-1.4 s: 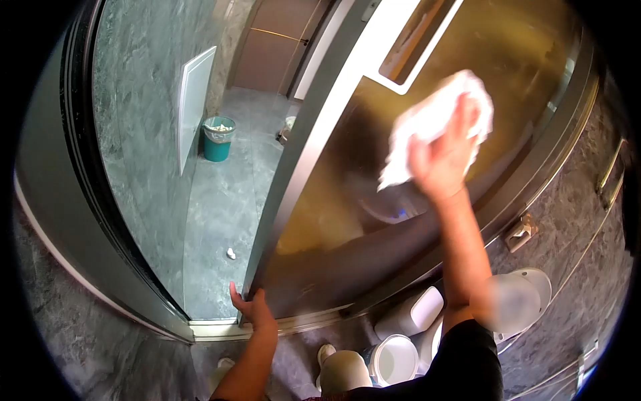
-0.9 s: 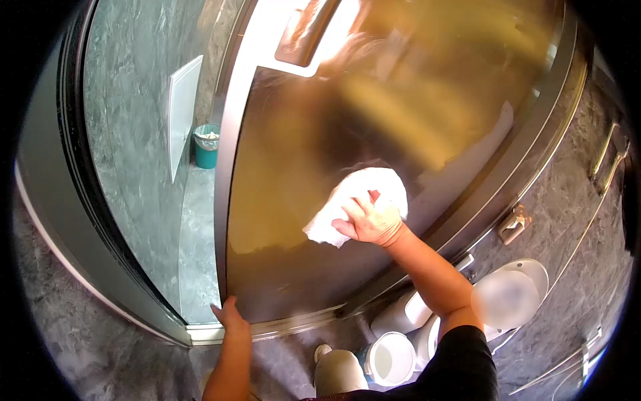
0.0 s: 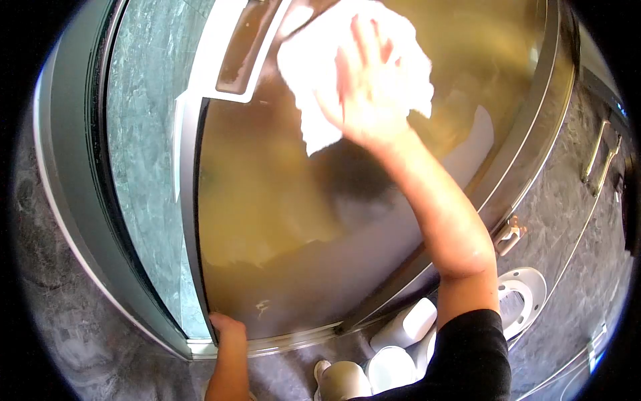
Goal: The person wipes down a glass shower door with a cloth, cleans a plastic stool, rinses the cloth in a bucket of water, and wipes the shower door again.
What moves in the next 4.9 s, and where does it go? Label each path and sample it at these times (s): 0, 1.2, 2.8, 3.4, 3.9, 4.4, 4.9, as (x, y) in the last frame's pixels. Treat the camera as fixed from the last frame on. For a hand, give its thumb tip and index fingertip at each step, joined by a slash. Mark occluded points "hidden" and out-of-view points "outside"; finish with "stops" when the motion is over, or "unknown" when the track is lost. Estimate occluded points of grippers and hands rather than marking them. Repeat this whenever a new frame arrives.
white cloth: (351, 70) (456, 71) (477, 170) (488, 147) (413, 204) (483, 163) (424, 224)
sliding glass shower door: (335, 165) (314, 166) (291, 186) (297, 183) (287, 177) (289, 194) (274, 185)
left hand: (234, 324)/(223, 316) (222, 317)/(211, 314) (216, 323)/(203, 315) (205, 320)/(195, 321) (197, 317)/(179, 315) (206, 312)/(184, 305) (201, 325)/(184, 320)
right hand: (317, 81)/(338, 39) (453, 56)/(470, 38) (471, 173)/(473, 173) (491, 151)/(494, 145) (395, 211)/(410, 184) (480, 166)/(480, 159) (423, 214)/(435, 206)

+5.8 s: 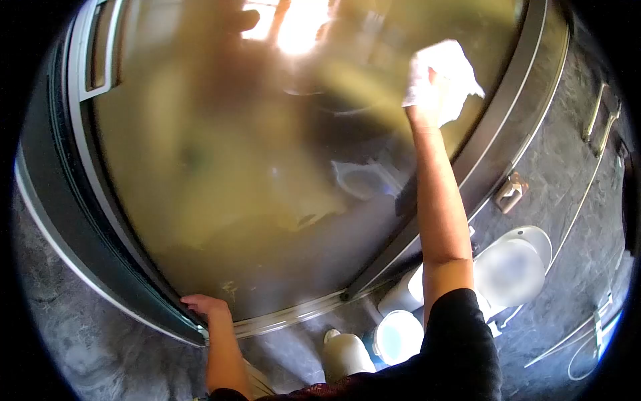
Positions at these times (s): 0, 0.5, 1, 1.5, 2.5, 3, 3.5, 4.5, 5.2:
white cloth: (445, 78) (284, 153) outside outside (167, 149) outside (280, 136) (456, 79) (460, 67)
sliding glass shower door: (275, 150) (292, 129) (290, 139) (300, 129) (306, 128) (305, 132) (303, 123) (294, 142) (270, 152)
left hand: (213, 313)/(193, 306) (214, 295)/(197, 302) (193, 309)/(186, 301) (194, 308)/(186, 298) (201, 314)/(191, 300) (196, 313)/(188, 300) (196, 308)/(185, 300) (205, 311)/(195, 303) (206, 310)/(194, 309)
right hand: (412, 64)/(423, 62) (282, 177)/(263, 148) (280, 21)/outside (274, 11)/outside (180, 199)/(139, 152) outside (294, 173)/(253, 128) (441, 71)/(452, 67) (441, 74)/(466, 55)

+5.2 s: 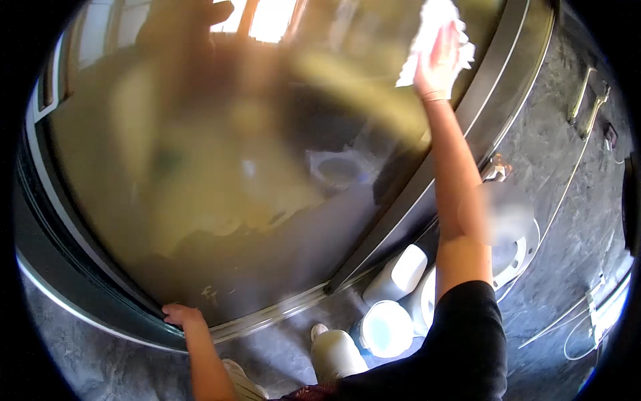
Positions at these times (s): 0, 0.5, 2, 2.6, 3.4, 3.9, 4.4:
white cloth: (436, 40) (422, 147) (397, 178) (350, 191) (375, 175) (356, 94) (161, 207)
sliding glass shower door: (235, 145) (240, 168) (230, 163) (228, 159) (228, 149) (225, 147) (232, 151)
left hand: (184, 317)/(173, 317) (186, 309)/(172, 309) (175, 315)/(164, 320) (175, 317)/(165, 319) (172, 320)/(162, 323) (179, 314)/(163, 310) (179, 317)/(167, 310)
right hand: (414, 48)/(443, 27) (415, 147)/(413, 145) (384, 168)/(391, 165) (317, 203)/(337, 183) (354, 174)/(382, 157) (308, 109)/(336, 79) (163, 237)/(140, 202)

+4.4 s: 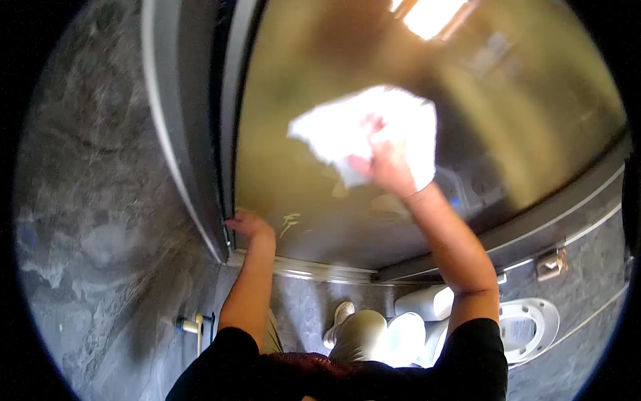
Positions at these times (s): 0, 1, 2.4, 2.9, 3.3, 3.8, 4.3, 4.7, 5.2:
white cloth: (369, 132) (251, 224) (249, 234) (259, 247) (314, 222) (359, 227) (365, 150) (400, 204) (351, 258)
sliding glass shower door: (396, 120) (421, 219) stops
left hand: (246, 229)/(238, 217) (342, 287)/(331, 278) (350, 298)/(342, 291) (353, 298)/(349, 291) (353, 294)/(349, 285) (349, 288)/(344, 281) (357, 279)/(353, 272) (335, 264)/(328, 258) (323, 245)/(317, 245)
right hand: (350, 157)/(349, 115) (245, 222)/(243, 226) (237, 230)/(233, 229) (246, 247)/(247, 248) (307, 227)/(299, 220) (350, 227)/(350, 216) (354, 169)/(353, 136) (376, 206)/(387, 197) (353, 256)/(350, 247)

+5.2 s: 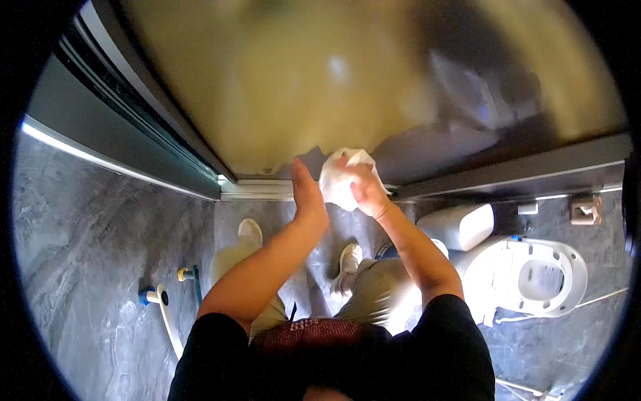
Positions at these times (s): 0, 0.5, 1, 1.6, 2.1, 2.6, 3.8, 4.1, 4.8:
white cloth: (347, 177) (382, 204) (367, 207) (369, 209) (358, 227) (340, 255) (399, 242) (423, 196) (509, 144)
left hand: (301, 163)/(300, 163) (344, 169)/(360, 177) (364, 197)/(361, 191) (360, 181)/(360, 165) (333, 206)/(334, 185) (319, 233)/(322, 220) (203, 63)/outside unknown
right hand: (350, 174)/(345, 162) (419, 184)/(391, 175) (374, 226)/(373, 193) (380, 212)/(365, 199) (382, 225)/(358, 210) (368, 257)/(343, 232) (422, 237)/(407, 220) (441, 202)/(432, 177) (495, 135)/(509, 138)

